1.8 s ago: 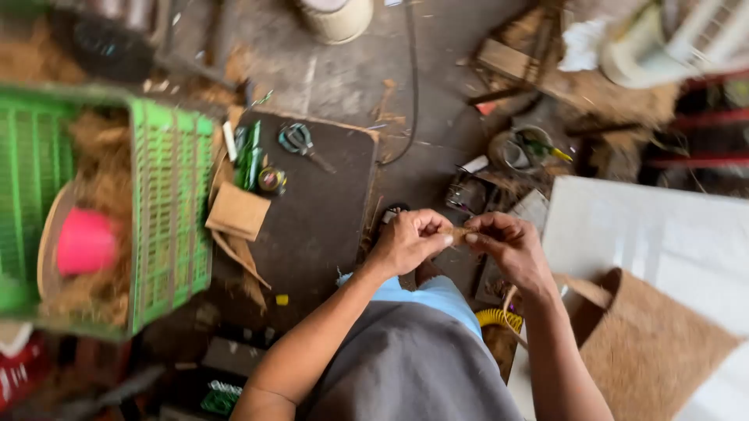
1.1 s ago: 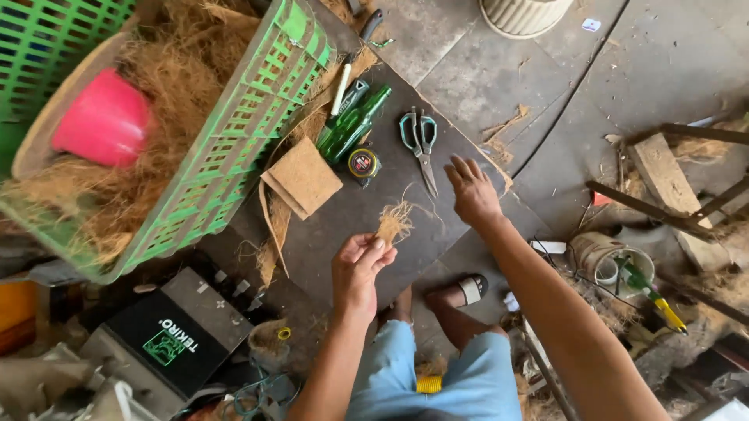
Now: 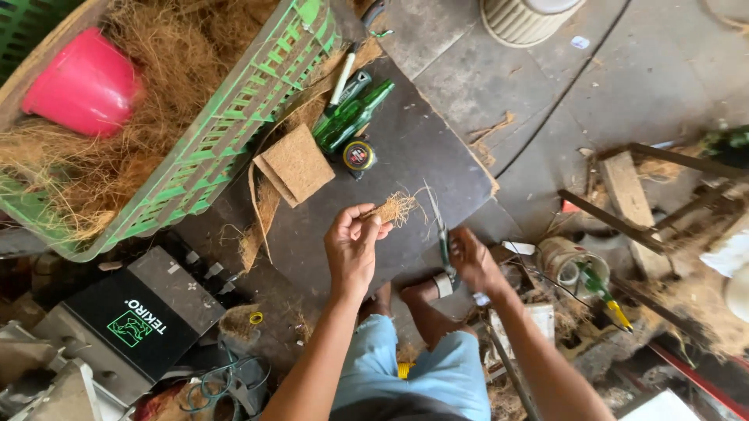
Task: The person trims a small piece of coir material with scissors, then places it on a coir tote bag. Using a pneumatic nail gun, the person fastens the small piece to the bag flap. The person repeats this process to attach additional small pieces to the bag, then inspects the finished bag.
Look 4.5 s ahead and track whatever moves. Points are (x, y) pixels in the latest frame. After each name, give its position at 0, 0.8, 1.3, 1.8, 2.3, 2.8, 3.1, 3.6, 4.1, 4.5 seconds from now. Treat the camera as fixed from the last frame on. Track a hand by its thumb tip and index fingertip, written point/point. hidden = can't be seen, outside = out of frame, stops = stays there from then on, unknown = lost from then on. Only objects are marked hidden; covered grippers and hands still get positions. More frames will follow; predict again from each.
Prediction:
teal-handled scissors: (444, 237) (610, 374) outside outside outside outside outside outside outside outside
small rectangular coir piece: (390, 210) (685, 336) outside outside outside outside outside outside outside outside
left hand: (379, 217)/(372, 205) (677, 364)/(654, 344) outside outside outside outside outside outside outside outside
right hand: (448, 259)/(443, 241) outside/(607, 406) outside outside outside outside outside outside outside outside

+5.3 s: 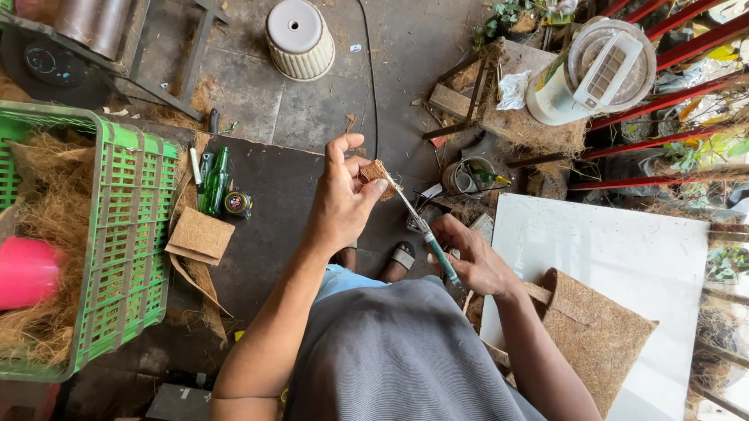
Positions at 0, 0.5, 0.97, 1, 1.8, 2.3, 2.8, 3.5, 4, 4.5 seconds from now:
teal-handled scissors: (425, 230) (428, 231) (430, 233) (430, 233) (429, 236) (431, 234) (454, 210) (422, 233) stops
small rectangular coir piece: (376, 175) (379, 177) (388, 184) (388, 184) (391, 196) (396, 198) (390, 190) (392, 174) (397, 172) (399, 175)
left hand: (376, 181)/(357, 141) (378, 186)/(361, 145) (393, 193)/(370, 154) (393, 193)/(371, 155) (394, 200)/(374, 164) (400, 203)/(386, 155) (388, 191)/(386, 177) (393, 179)/(383, 171) (401, 176)/(388, 171) (403, 179)/(388, 174)
right hand: (427, 259)/(428, 244) (429, 256)/(433, 247) (429, 254)/(430, 242) (428, 255)/(429, 243) (429, 256)/(437, 248) (429, 256)/(433, 247) (442, 232)/(443, 229) (418, 254)/(420, 248) (415, 258)/(419, 251) (420, 258)/(426, 254)

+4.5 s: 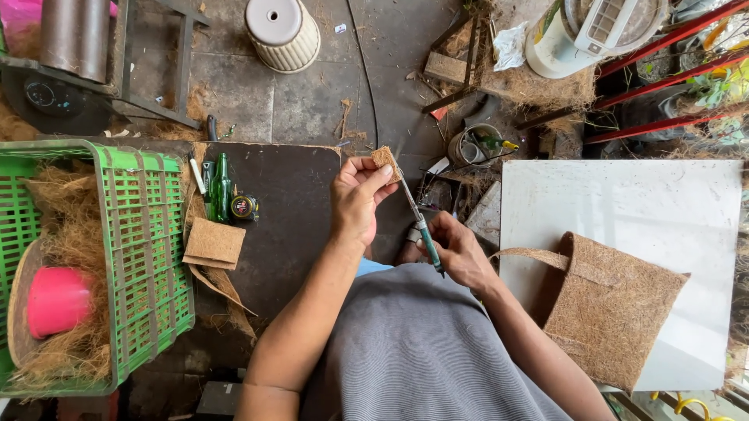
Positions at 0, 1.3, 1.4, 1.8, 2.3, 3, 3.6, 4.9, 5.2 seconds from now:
teal-handled scissors: (419, 220) (423, 228) (422, 226) (418, 224) (420, 221) (525, 204) (541, 190) stops
small rectangular coir piece: (386, 163) (383, 157) (388, 161) (391, 163) (396, 168) (498, 213) (582, 230) (632, 298) (643, 363)
small rectangular coir piece: hidden hidden hidden hidden hidden hidden hidden (567, 281) (557, 265)
left hand: (390, 166)/(375, 162) (381, 160)/(378, 149) (384, 164)/(381, 152) (390, 166)/(387, 151) (396, 170)/(394, 158) (488, 208)/(490, 192) (558, 219)/(560, 213) (607, 287)/(609, 287) (598, 265)/(607, 268)
right hand: (420, 244)/(427, 239) (429, 252)/(418, 254) (427, 252)/(416, 251) (418, 244)/(412, 243) (416, 245)/(418, 245) (523, 216)/(535, 221) (585, 237)/(587, 232) (614, 307)/(617, 298) (611, 369)/(615, 362)

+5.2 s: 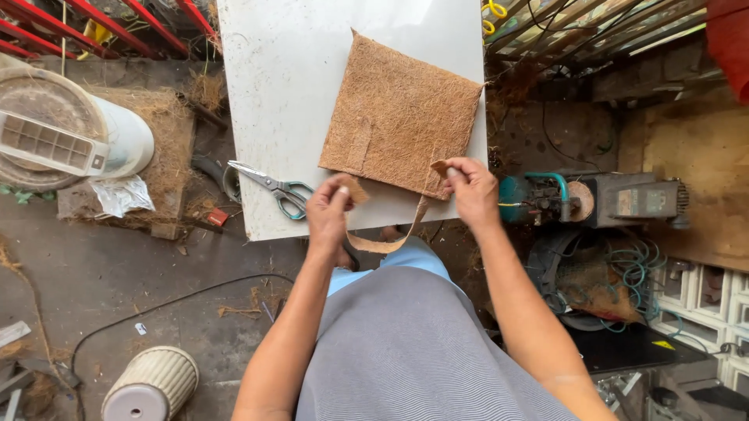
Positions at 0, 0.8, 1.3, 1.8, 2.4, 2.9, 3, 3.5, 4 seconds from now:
small rectangular coir piece: (441, 168) (455, 140) (453, 140) (458, 136) (410, 144) (410, 144) (410, 144) (403, 144) (397, 145)
small rectangular coir piece: (355, 191) (286, 150) stops
coir tote bag: (401, 117) (401, 117) (403, 117) (401, 118) (426, 122) stops
left hand: (345, 189)/(348, 176) (417, 186)/(395, 188) (421, 185)/(414, 181) (417, 185)/(410, 181) (428, 168)/(416, 164) (391, 101)/(395, 85) (399, 107)/(392, 86) (397, 158)/(387, 144) (392, 157)/(388, 150)
right hand: (454, 171)/(446, 166) (457, 142)/(455, 137) (455, 141)/(454, 140) (463, 136)/(458, 134) (494, 88)/(493, 75) (457, 176)/(461, 180) (458, 200)/(462, 209) (411, 141)/(409, 137) (408, 139)/(408, 137)

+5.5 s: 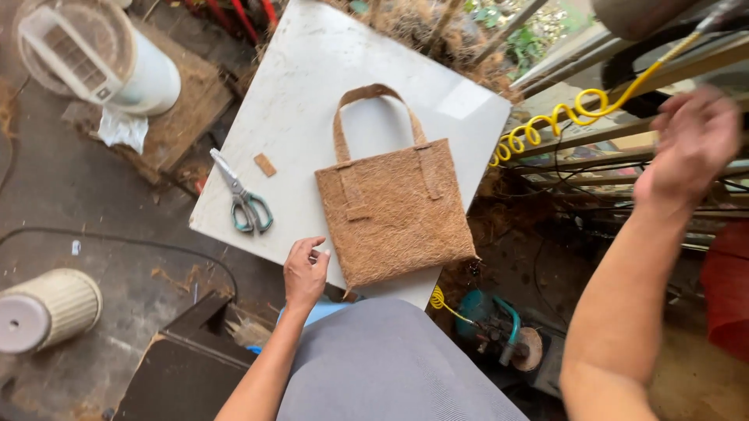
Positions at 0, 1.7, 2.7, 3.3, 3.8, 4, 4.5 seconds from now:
small rectangular coir piece: (358, 213) (354, 214) (347, 228) stops
metal pneumatic gun with canister and yellow hose: (650, 14) hidden (392, 279) (388, 283) (387, 279) (392, 276) (379, 285)
left hand: (325, 253)/(325, 240) (349, 225)/(350, 215) (346, 228)/(349, 225) (345, 233)/(348, 231) stops

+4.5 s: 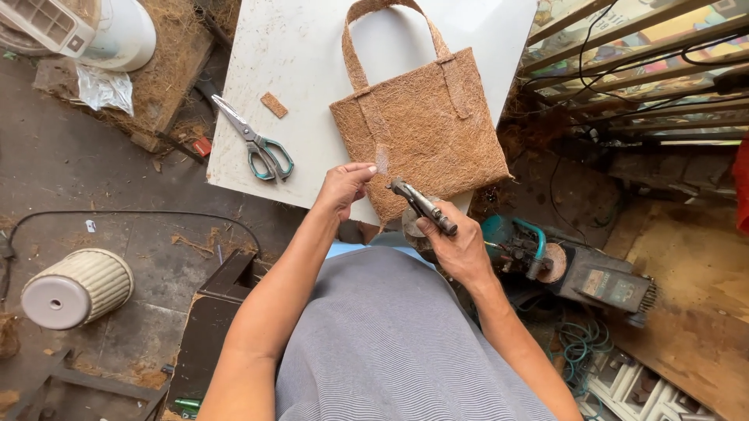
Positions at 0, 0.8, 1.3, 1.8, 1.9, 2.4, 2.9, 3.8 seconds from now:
small rectangular coir piece: (382, 159) (365, 156) (354, 148) (402, 122) (397, 132) (387, 144) stops
metal pneumatic gun with canister and yellow hose: (424, 212) (460, 209) (713, 185) outside outside outside hidden hidden
left hand: (377, 170)/(375, 166) (352, 164)/(357, 158) (341, 159)/(346, 158) (396, 136)/(397, 125) (391, 148)/(389, 135) (384, 156)/(382, 149) (383, 159)/(378, 149) (357, 157)/(336, 149)
right hand: (414, 217)/(421, 209) (451, 206)/(453, 201) (733, 174)/(720, 186) outside outside outside (703, 29)/outside (399, 138)/(399, 137)

